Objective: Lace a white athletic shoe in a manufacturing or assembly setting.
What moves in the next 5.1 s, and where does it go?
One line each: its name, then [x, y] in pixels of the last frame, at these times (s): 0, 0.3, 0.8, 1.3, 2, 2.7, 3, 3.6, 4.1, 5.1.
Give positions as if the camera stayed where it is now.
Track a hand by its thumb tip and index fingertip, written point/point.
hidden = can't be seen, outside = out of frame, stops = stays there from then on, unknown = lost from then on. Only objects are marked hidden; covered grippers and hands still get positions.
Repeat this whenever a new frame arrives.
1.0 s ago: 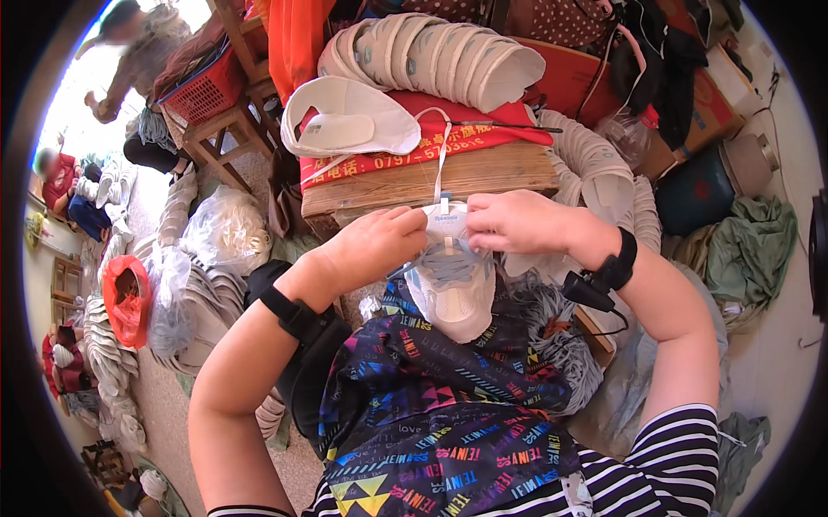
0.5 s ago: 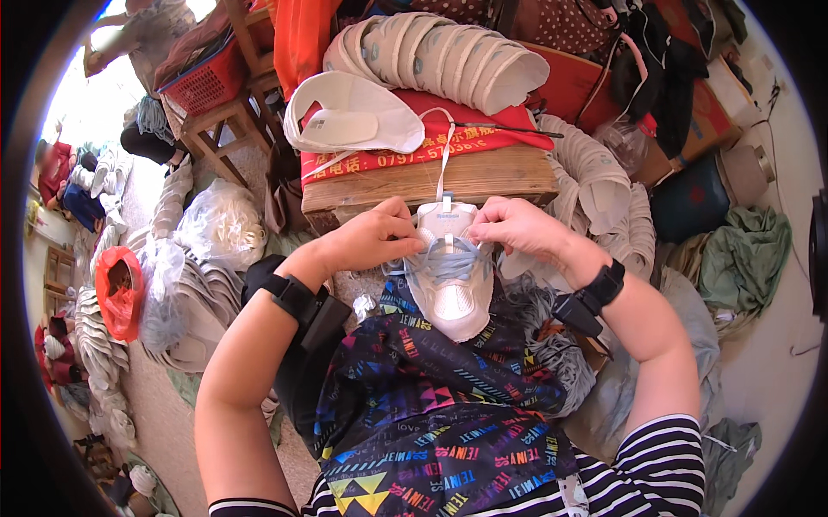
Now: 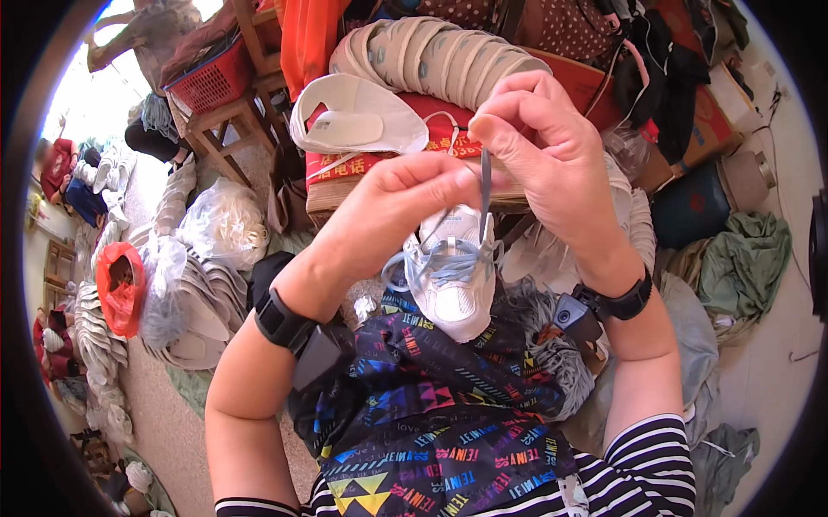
left hand: [470, 171]/[482, 193] [437, 145]/[456, 156] [313, 180]/[323, 167] [214, 169]/[218, 150] [313, 186]/[327, 164] [344, 211]/[348, 204] [396, 229]/[396, 234] [403, 249]/[399, 252] [404, 247]/[414, 231] [437, 156]/[443, 161]
right hand: [485, 124]/[489, 135] [461, 166]/[450, 157] [546, 157]/[538, 159] [636, 153]/[630, 153] [465, 256]/[471, 252] [495, 225]/[489, 241] [487, 245]/[489, 252] [494, 248]/[490, 241] [491, 247]/[484, 228] [457, 155]/[447, 161]

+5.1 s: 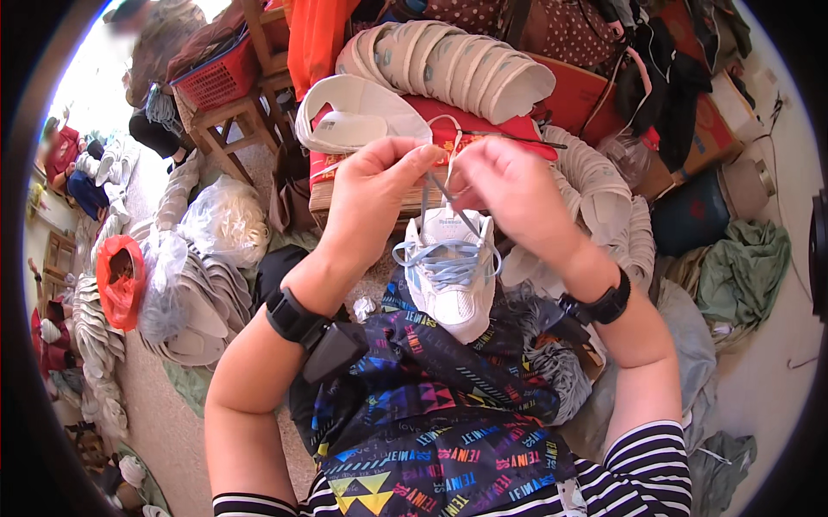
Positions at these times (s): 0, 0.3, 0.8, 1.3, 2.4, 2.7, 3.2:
left hand: [442, 157]/[448, 163] [393, 173]/[410, 171] [385, 236]/[388, 228] [405, 241]/[403, 238] [471, 216]/[475, 221] [531, 324]/[583, 443] [446, 439]/outside
right hand: [461, 157]/[452, 163] [470, 185]/[458, 194] [495, 236]/[496, 244] [489, 236]/[495, 238] [479, 234]/[487, 232] [471, 221]/[479, 223] [476, 220]/[469, 226]

